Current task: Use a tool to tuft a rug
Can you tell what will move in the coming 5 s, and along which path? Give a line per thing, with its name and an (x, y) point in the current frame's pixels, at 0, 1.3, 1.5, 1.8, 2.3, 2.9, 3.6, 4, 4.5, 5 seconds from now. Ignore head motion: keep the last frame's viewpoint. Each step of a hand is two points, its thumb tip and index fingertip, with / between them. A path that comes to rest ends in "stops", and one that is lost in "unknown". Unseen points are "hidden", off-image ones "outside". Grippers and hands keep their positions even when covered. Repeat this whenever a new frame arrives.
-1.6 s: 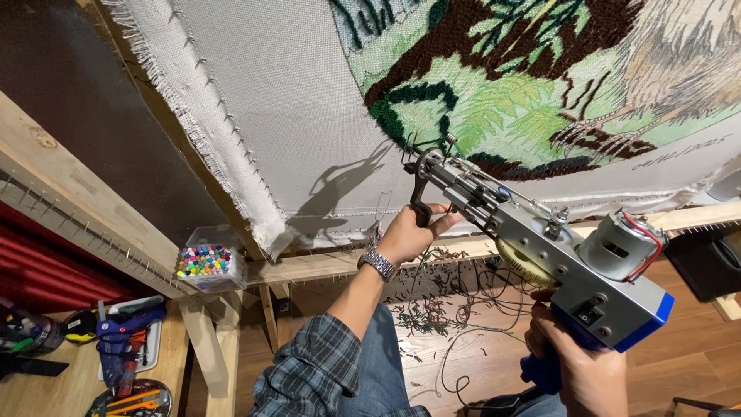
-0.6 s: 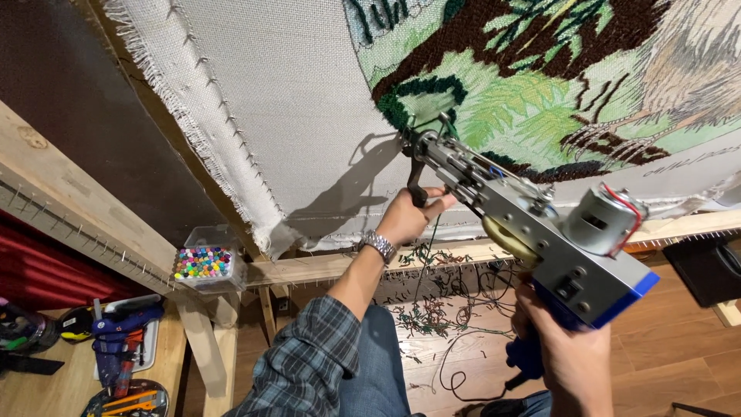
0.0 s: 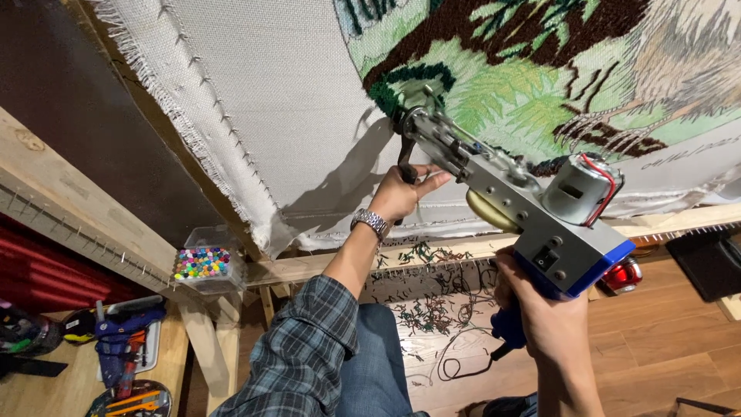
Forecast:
silver and blue tufting gun: (518, 208) (572, 276) (571, 271) (557, 261) (548, 252) (536, 241) (521, 212) (532, 226) (568, 263) (543, 248)
left hand: (450, 178)/(444, 173) (478, 229)/(474, 229) (477, 234)/(470, 234) (468, 234)/(464, 237) (457, 239)/(448, 243) (459, 234)/(446, 237) (455, 195)/(446, 182) (459, 194)/(444, 175) (480, 218)/(473, 214) (462, 228)/(448, 239)
right hand: (501, 261)/(507, 263) (555, 332)/(554, 325) (558, 334)/(559, 326) (547, 327)/(542, 311) (543, 320)/(539, 304) (530, 307)/(525, 294) (511, 272)/(508, 267) (522, 289)/(524, 279) (556, 331)/(554, 327) (533, 313)/(529, 300)

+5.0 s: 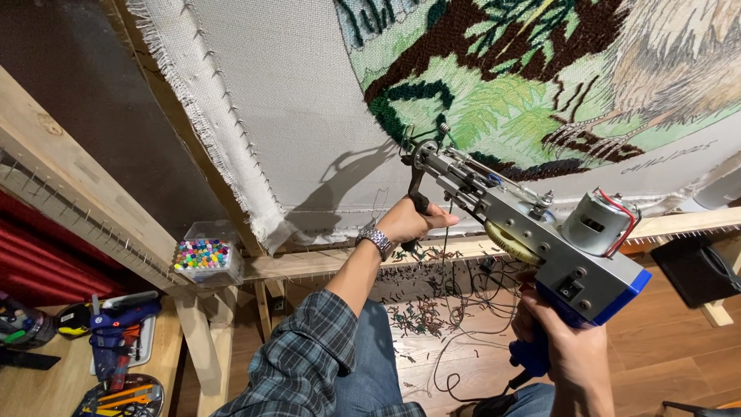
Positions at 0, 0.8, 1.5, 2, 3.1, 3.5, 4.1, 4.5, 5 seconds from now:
silver and blue tufting gun: (534, 236) (514, 201) (538, 216) (553, 240) (508, 199) (512, 197) (537, 221) (568, 247) (535, 241)
left hand: (458, 220)/(445, 230) (456, 184)/(446, 178) (451, 195)/(448, 181) (471, 222)/(469, 226) (412, 210)/(443, 185) (455, 181)/(450, 176) (458, 194)/(457, 198) (483, 211)/(478, 220) (461, 226)/(455, 229)
right hand: (525, 296)/(521, 284) (503, 255)/(501, 254) (531, 281)/(531, 269) (549, 305)/(539, 289) (502, 252)/(495, 246) (501, 252)/(499, 250) (528, 283)/(526, 272) (558, 315)/(550, 294) (528, 303)/(527, 290)

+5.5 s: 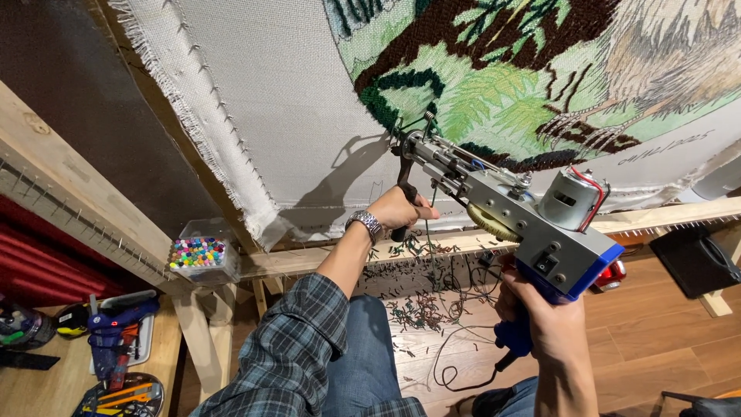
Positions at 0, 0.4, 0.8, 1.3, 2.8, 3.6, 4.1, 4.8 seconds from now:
silver and blue tufting gun: (514, 218) (493, 199) (499, 200) (498, 206) (557, 248) (535, 248) (526, 236) (502, 205)
left hand: (440, 215)/(432, 220) (440, 189)/(433, 181) (438, 182)/(421, 172) (440, 186)/(436, 191) (478, 209)/(459, 216) (467, 225)/(462, 227) (461, 213)/(461, 213) (430, 203)/(440, 193)
right hand: (507, 277)/(507, 272) (485, 252)/(481, 251) (489, 257)/(492, 261) (492, 265)/(491, 257) (554, 311)/(553, 297) (532, 310)/(523, 292) (521, 295)/(514, 278) (499, 264)/(495, 259)

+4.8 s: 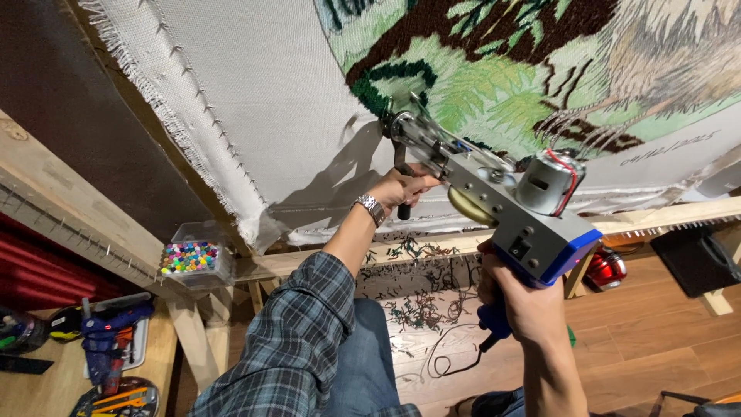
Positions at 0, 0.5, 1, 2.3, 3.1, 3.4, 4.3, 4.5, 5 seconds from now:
silver and blue tufting gun: (494, 199) (532, 239) (528, 237) (491, 202) (520, 238) (548, 252) (516, 215) (501, 199) (506, 195)
left hand: (424, 197)/(433, 188) (455, 208)/(445, 219) (459, 215)/(458, 225) (439, 184)/(426, 192) (450, 202)/(435, 214) (469, 214)/(466, 221) (449, 204)/(450, 205) (444, 194)/(441, 185) (452, 184)/(448, 179)
right hand: (488, 258)/(485, 253) (530, 302)/(522, 280) (523, 300)/(519, 292) (482, 262)/(477, 259) (516, 304)/(519, 299) (540, 315)/(528, 296) (505, 279)/(504, 274) (499, 261)/(495, 251) (496, 257)/(491, 254)

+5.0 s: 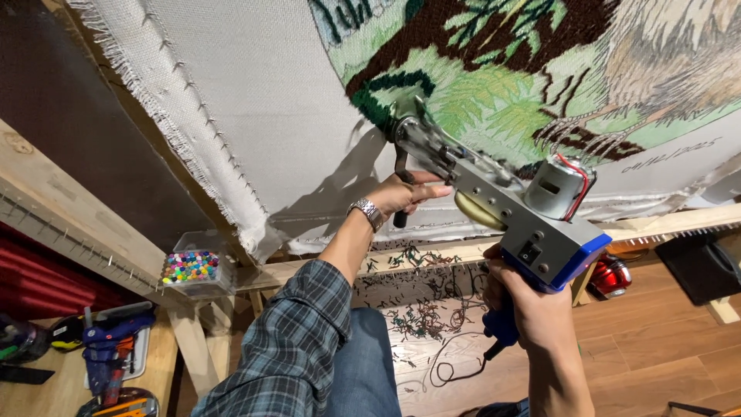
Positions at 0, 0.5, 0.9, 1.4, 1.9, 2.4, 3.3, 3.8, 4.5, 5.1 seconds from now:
silver and blue tufting gun: (502, 202) (520, 242) (536, 256) (527, 254) (519, 245) (499, 217) (511, 219) (556, 258) (527, 240) (494, 205)
left hand: (449, 191)/(446, 187) (443, 210)/(445, 207) (472, 225)/(457, 228) (467, 232)/(460, 233) (459, 226)/(458, 224) (443, 202)/(438, 201) (448, 199)/(433, 201) (475, 230)/(461, 243) (456, 233)/(438, 240) (447, 196)/(439, 196)
right hand: (493, 263)/(488, 260) (519, 306)/(517, 285) (535, 323)/(537, 311) (525, 316)/(517, 301) (516, 305)/(504, 288) (495, 276)/(491, 264) (507, 283)/(501, 265) (550, 324)/(548, 315) (524, 305)/(523, 297) (486, 265)/(480, 262)

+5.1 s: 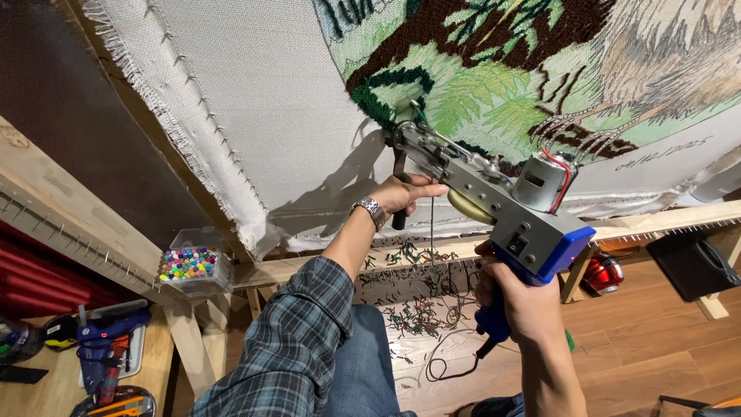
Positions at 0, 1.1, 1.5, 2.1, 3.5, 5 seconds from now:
silver and blue tufting gun: (493, 199) (550, 257) (533, 247) (517, 227) (565, 258) (497, 212)
left hand: (446, 190)/(438, 191) (468, 216)/(461, 226) (465, 228)/(459, 232) (451, 219)/(449, 222) (468, 220)/(461, 211) (449, 200)/(435, 209)
right hand: (486, 258)/(480, 255) (546, 320)/(559, 329) (532, 314)/(521, 290) (515, 289)/(506, 271) (561, 326)/(541, 299) (493, 273)/(486, 270)

